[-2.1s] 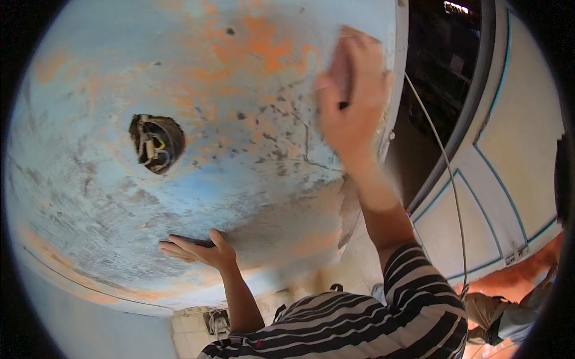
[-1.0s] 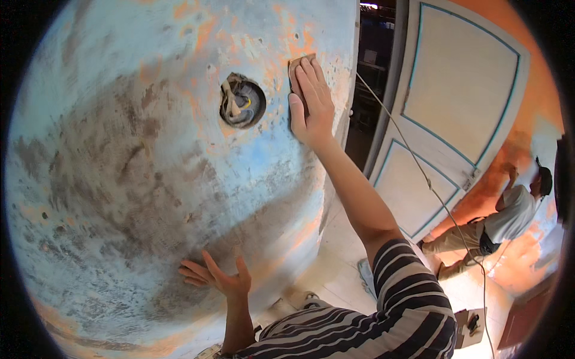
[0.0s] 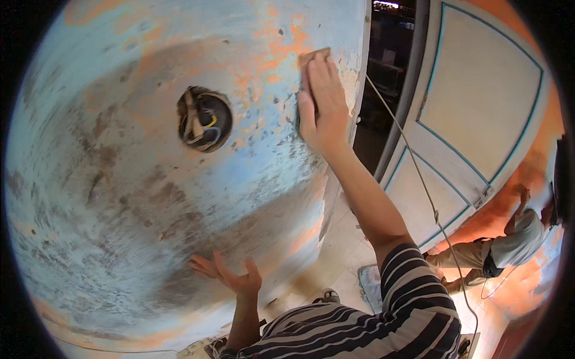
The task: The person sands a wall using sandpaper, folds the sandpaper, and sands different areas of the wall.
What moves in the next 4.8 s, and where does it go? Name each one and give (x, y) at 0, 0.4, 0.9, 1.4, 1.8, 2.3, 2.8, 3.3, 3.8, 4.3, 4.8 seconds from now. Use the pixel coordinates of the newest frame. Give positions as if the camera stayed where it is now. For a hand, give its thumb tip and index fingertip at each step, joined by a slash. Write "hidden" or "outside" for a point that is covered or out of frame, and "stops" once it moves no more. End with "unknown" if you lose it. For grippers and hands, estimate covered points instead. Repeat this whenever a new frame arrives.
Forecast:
folded reddish-brown sandpaper: (315, 79) (337, 77) (319, 75) (353, 35) (327, 68) (338, 83) (296, 125) (267, 163) (297, 166) (313, 135) (336, 104)
left hand: (247, 256)/(211, 250) (250, 229)/(213, 230) (232, 228)/(191, 235) (264, 204)/(234, 198) (302, 141)/(289, 109) (300, 175)/(272, 157) (216, 248)/(186, 241) (201, 266)/(164, 263) (224, 266)/(186, 259) (242, 243)/(202, 238) (261, 223)/(224, 226)
right hand: (307, 92)/(314, 65) (327, 88)/(330, 63) (315, 95)/(316, 67) (340, 46)/(348, 22) (323, 84)/(324, 58) (323, 93)/(332, 69) (283, 137)/(286, 112) (258, 176)/(260, 149) (289, 171)/(295, 147) (304, 140)/(310, 117) (327, 112)/(330, 91)

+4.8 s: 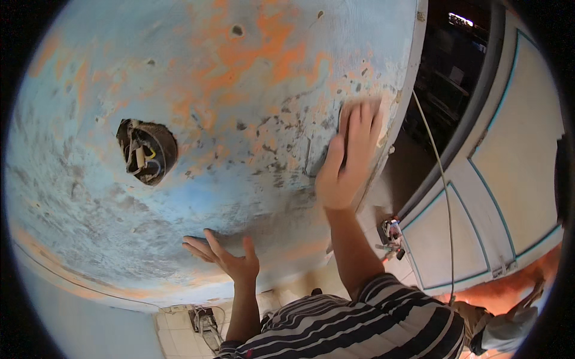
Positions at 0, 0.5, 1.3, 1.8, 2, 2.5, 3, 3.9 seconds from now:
folded reddish-brown sandpaper: (357, 128) (342, 143) (319, 167) (290, 209) (338, 126) (350, 136) (332, 169) (251, 182)
left hand: (245, 235)/(204, 230) (244, 232)/(197, 230) (201, 245)/(164, 236) (211, 257)/(178, 240) (214, 256)/(174, 242) (222, 246)/(181, 240) (237, 242)/(198, 233) (183, 260)/(145, 258)
right hand: (342, 136)/(354, 109) (327, 154)/(340, 127) (306, 172)/(314, 149) (281, 213)/(294, 192) (324, 128)/(345, 99) (334, 142)/(347, 114) (309, 178)/(327, 152) (219, 196)/(241, 161)

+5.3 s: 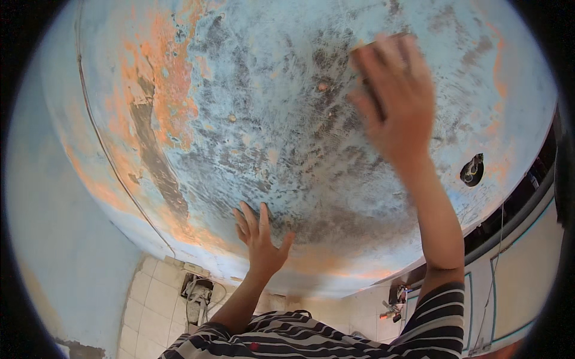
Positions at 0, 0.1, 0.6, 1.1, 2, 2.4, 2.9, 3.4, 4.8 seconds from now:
folded reddish-brown sandpaper: (385, 72) (339, 101) (351, 83) (335, 106) (376, 56) (356, 73) (367, 52) (373, 47) (377, 51)
left hand: (291, 233)/(263, 205) (290, 234)/(262, 205) (274, 235)/(249, 209) (275, 234)/(251, 210) (273, 237)/(245, 212) unknown
right hand: (369, 86)/(363, 56) (343, 113)/(328, 90) (355, 95)/(342, 74) (343, 109)/(330, 89) (366, 85)/(350, 69) (364, 87)/(349, 71) (364, 90)/(344, 69) (361, 88)/(349, 66) (369, 87)/(354, 73)

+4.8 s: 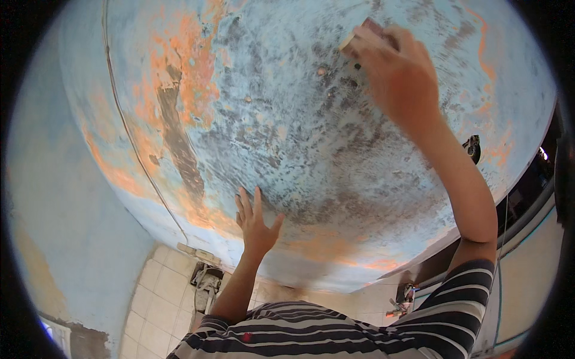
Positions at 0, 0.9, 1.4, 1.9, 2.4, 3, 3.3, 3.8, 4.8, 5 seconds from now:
folded reddish-brown sandpaper: (370, 41) (348, 72) (350, 67) (353, 65) (362, 52) (346, 74) (346, 72) (348, 67) (348, 59) (392, 55)
right hand: (365, 72)/(352, 61) (361, 78)/(346, 68) (364, 75)/(350, 66) (362, 78)/(343, 67) (364, 73)/(350, 62) (360, 81)/(345, 70) (360, 77)/(345, 69) (362, 77)/(348, 65) (352, 69)/(346, 53) (368, 72)/(365, 49)

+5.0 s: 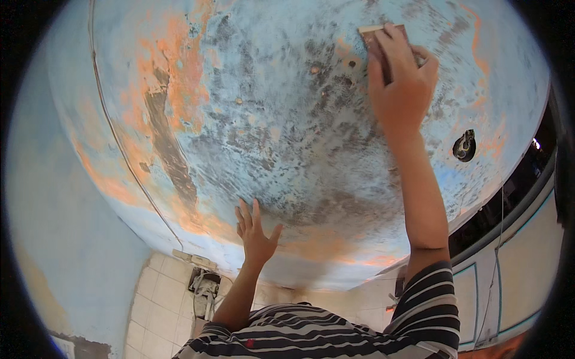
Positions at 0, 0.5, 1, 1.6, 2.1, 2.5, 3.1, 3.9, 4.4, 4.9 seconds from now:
folded reddish-brown sandpaper: (386, 52) (388, 215) (404, 242) (379, 237) (332, 229) (272, 220) (271, 227) (336, 238) (242, 211) (201, 124)
right hand: (362, 70)/(358, 47) (383, 214)/(390, 202) (411, 238)/(403, 233) (389, 246)/(385, 235) (350, 241)/(349, 231) (286, 235)/(286, 227) (286, 242)/(291, 235) (348, 250)/(351, 237) (352, 231)/(347, 226) (337, 192)/(338, 181)

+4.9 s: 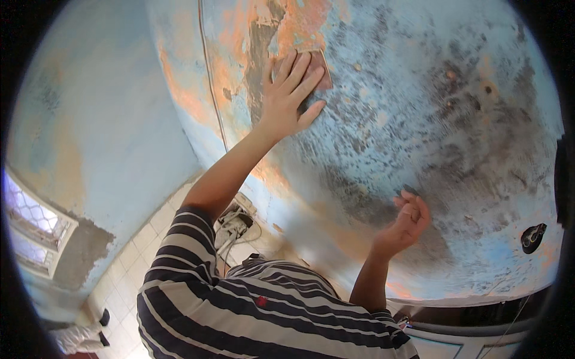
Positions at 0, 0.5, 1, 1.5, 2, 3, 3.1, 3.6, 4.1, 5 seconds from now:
folded reddish-brown sandpaper: (305, 72) (285, 31) (350, 105) (443, 36) (475, 1) (423, 44) (400, 16) (351, 69) (341, 37) (337, 28)
left hand: (309, 84)/(315, 65) (302, 63)/(312, 50) (339, 98)/(354, 100) (429, 56)/(447, 59) (475, 31)/(501, 38) (421, 89)/(437, 94) (408, 59)/(429, 56) (341, 58)/(360, 54) (336, 47)/(348, 36) (352, 48)/(351, 29)
right hand: (409, 208)/(415, 197) (412, 181)/(436, 189) (408, 184)/(433, 186) (464, 220)/(487, 227) (461, 235)/(481, 230) (447, 231)/(465, 223) (440, 226)/(461, 217) (413, 169)/(441, 157) (420, 160)/(447, 156) (424, 164)/(448, 157)

